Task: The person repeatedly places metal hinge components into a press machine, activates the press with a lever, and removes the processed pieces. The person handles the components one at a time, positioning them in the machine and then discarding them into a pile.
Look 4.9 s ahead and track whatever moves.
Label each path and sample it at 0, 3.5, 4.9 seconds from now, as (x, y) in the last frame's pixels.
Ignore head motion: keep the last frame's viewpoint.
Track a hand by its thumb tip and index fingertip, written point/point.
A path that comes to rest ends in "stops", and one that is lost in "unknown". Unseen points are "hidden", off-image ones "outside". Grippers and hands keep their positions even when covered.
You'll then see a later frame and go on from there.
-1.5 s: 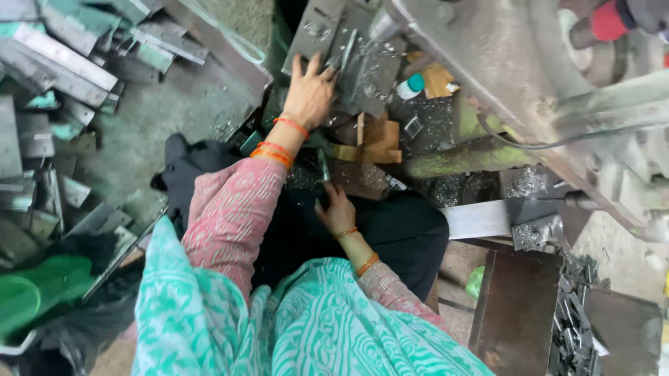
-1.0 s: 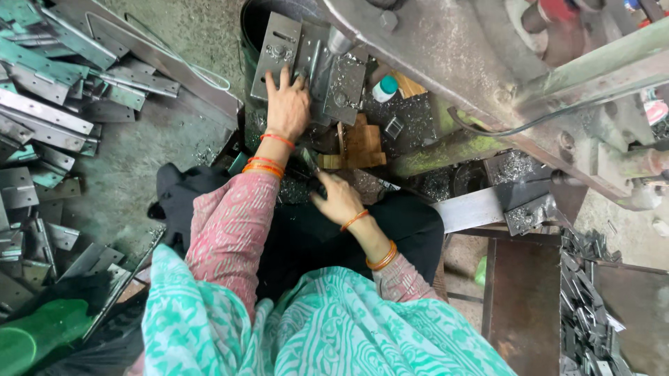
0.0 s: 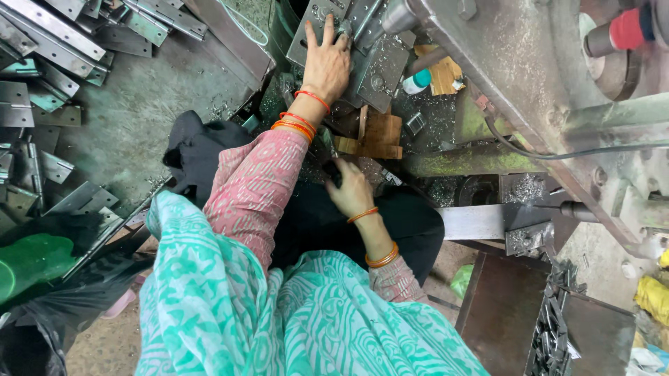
bent metal lever with black grip: (329, 151) (328, 115) (289, 89)
steel hinge: (368, 19) outside outside
looped wire hook: (240, 21) (240, 21) outside
left hand: (347, 58)/(344, 43) (113, 52)/(67, 23) outside
right hand: (326, 181)/(334, 160) (323, 149)/(329, 128) outside

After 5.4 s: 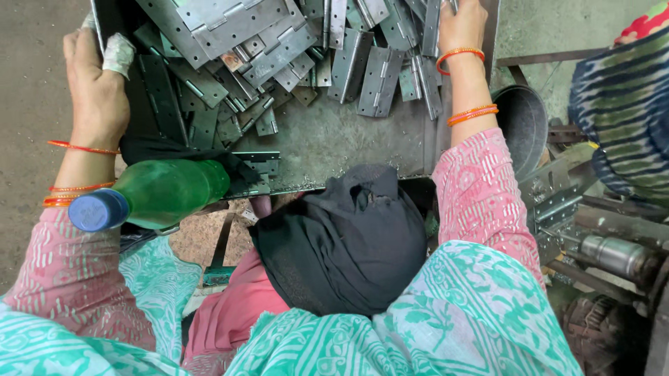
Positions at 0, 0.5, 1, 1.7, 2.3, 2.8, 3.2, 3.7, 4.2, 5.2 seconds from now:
bent metal lever with black grip: (453, 235) (453, 235) (453, 235) (453, 235) (451, 250) (449, 262) (451, 260) (434, 288) (435, 296) (472, 291)
steel hinge: hidden hidden hidden hidden hidden hidden hidden hidden (302, 167) (492, 228)
looped wire hook: (453, 5) (421, 28) (429, 60) (495, 85) (464, 75) stops
left hand: (124, 45)/(105, 18) (131, 54)/(117, 32) (125, 32)/(115, 17) (134, 23)/outside outside outside (297, 172)/(289, 146) unknown
right hand: outside (412, 57)/(415, 55) (420, 120)/(422, 119) (482, 155)/(494, 140) (466, 199)/(508, 177) (450, 321)/(458, 307) (440, 312)/(456, 297) (433, 303)/(440, 300) (444, 319)/(456, 314) (461, 330)/(482, 320)

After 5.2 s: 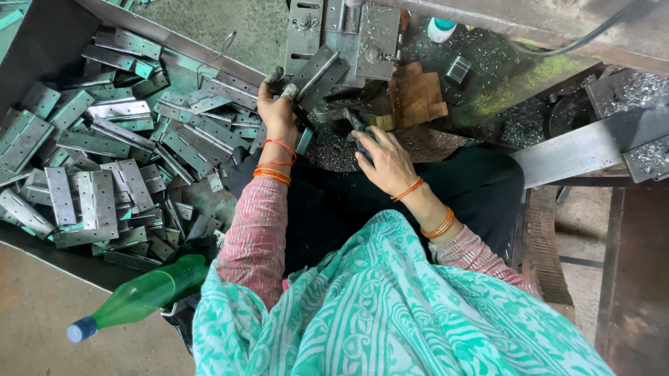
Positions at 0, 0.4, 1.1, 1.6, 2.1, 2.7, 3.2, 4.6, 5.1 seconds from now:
bent metal lever with black grip: (353, 120) (345, 119) (344, 132) (345, 130) (345, 148) (347, 155) (341, 148) (336, 134) (336, 134)
steel hinge: (317, 75) (328, 61) (335, 42) (337, 40) (331, 33) (338, 30) (334, 24) (338, 76) (349, 65)
left hand: (292, 89)/(281, 75) (325, 94)/(315, 70) (328, 84)/(328, 70) (330, 81)/(327, 73) (326, 73)/(325, 63) (329, 68)/(329, 55) (330, 56)/(328, 38) (314, 89)/(312, 69) (312, 61)/(301, 39)
right hand: (357, 155)/(354, 131) (351, 154)/(349, 127) (351, 176)/(355, 138) (353, 169)/(354, 138) (350, 186)/(349, 163) (349, 188)/(350, 167) (346, 183)/(349, 161) (358, 137)/(366, 109) (374, 81)/(376, 69)

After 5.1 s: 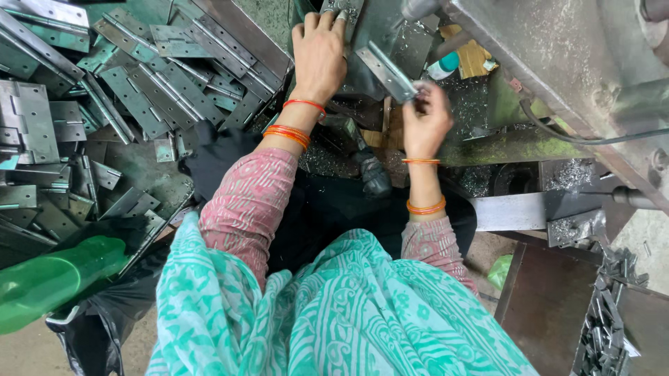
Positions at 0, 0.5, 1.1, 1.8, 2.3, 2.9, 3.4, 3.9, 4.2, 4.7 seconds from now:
bent metal lever with black grip: (355, 138) (355, 138) (343, 151) (343, 156) (343, 151) (344, 139) (341, 144) (344, 150) (331, 146) (319, 137)
steel hinge: (387, 71) (364, 60) (369, 39) (371, 30) (375, 25) (377, 17) (379, 10) (382, 7) outside outside
left hand: (350, 49)/(347, 22) (348, 97)/(347, 73) (347, 78)/(351, 63) (349, 63)/(350, 51) (358, 56)/(360, 43) (359, 53)/(359, 34) (357, 54)/(356, 35) (362, 49)/(362, 30) (309, 67)/(306, 36) (149, 136)/(111, 117)
right hand: (404, 97)/(413, 86) (360, 127)/(363, 110) (336, 183)/(341, 162) (333, 187)/(339, 166) (337, 186)/(344, 164) (346, 175)/(353, 153) (342, 178)/(346, 156) (333, 187)/(338, 168) (331, 178)/(333, 157) (326, 168)/(329, 150)

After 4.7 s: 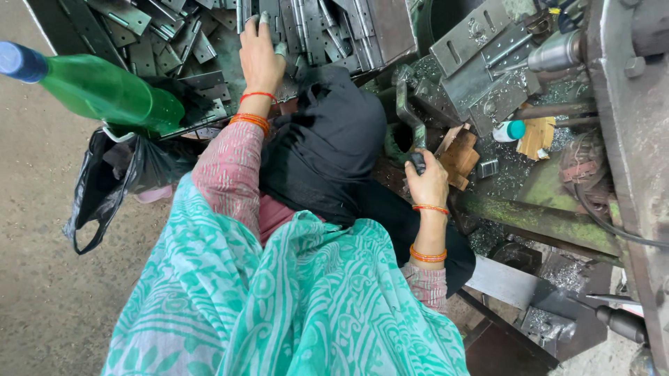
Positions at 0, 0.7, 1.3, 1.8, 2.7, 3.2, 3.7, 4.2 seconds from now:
bent metal lever with black grip: (418, 134) (426, 132) (438, 140) (437, 141) (420, 156) (430, 149) (409, 159) (412, 159)
steel hinge: hidden outside (508, 72) (501, 79) (508, 75) (514, 73) (510, 73) (524, 65)
left hand: (280, 47)/(266, 12) (282, 13)/outside (465, 112)/(486, 88) (464, 104)/(476, 95) (475, 95)/(473, 90) (479, 94)/(477, 90) (476, 97)/(485, 85) (491, 81)/(498, 69)
right hand: (408, 162)/(418, 150) (409, 161)/(420, 149) (421, 166)/(436, 150) (417, 169)/(432, 154) (398, 182)/(416, 169) (413, 179)/(429, 165) (386, 185)/(403, 170) (392, 183)/(408, 168)

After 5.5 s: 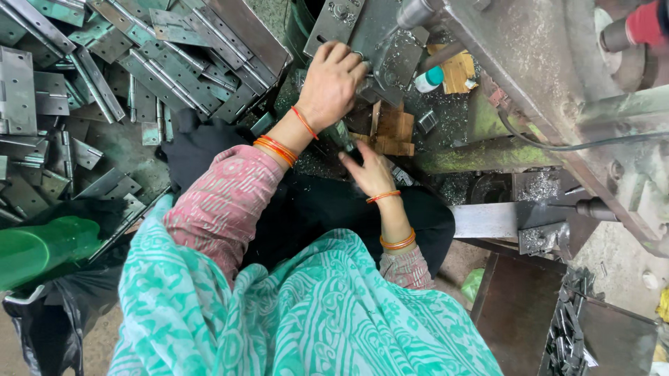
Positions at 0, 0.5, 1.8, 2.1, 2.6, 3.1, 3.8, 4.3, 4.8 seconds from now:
bent metal lever with black grip: (343, 136) (345, 139) (343, 140) (337, 152) (341, 136) (338, 148) (339, 147) (338, 138) (334, 150)
steel hinge: (373, 86) (390, 72) (370, 46) (370, 40) stops
left hand: (349, 86)/(359, 67) (343, 58)/(350, 31) (347, 80)/(348, 68) (349, 74)/(351, 60) (353, 78)/(348, 74) (348, 74)/(349, 65) (350, 69)/(349, 61) (353, 68)/(350, 64) (356, 69)/(357, 54)
right hand: (343, 154)/(351, 137) (401, 103)/(408, 97) (340, 177)/(348, 153) (329, 183)/(336, 165) (340, 166)/(347, 151) (336, 177)/(343, 156) (328, 182)/(333, 163) (338, 171)/(344, 149) (326, 185)/(334, 166)

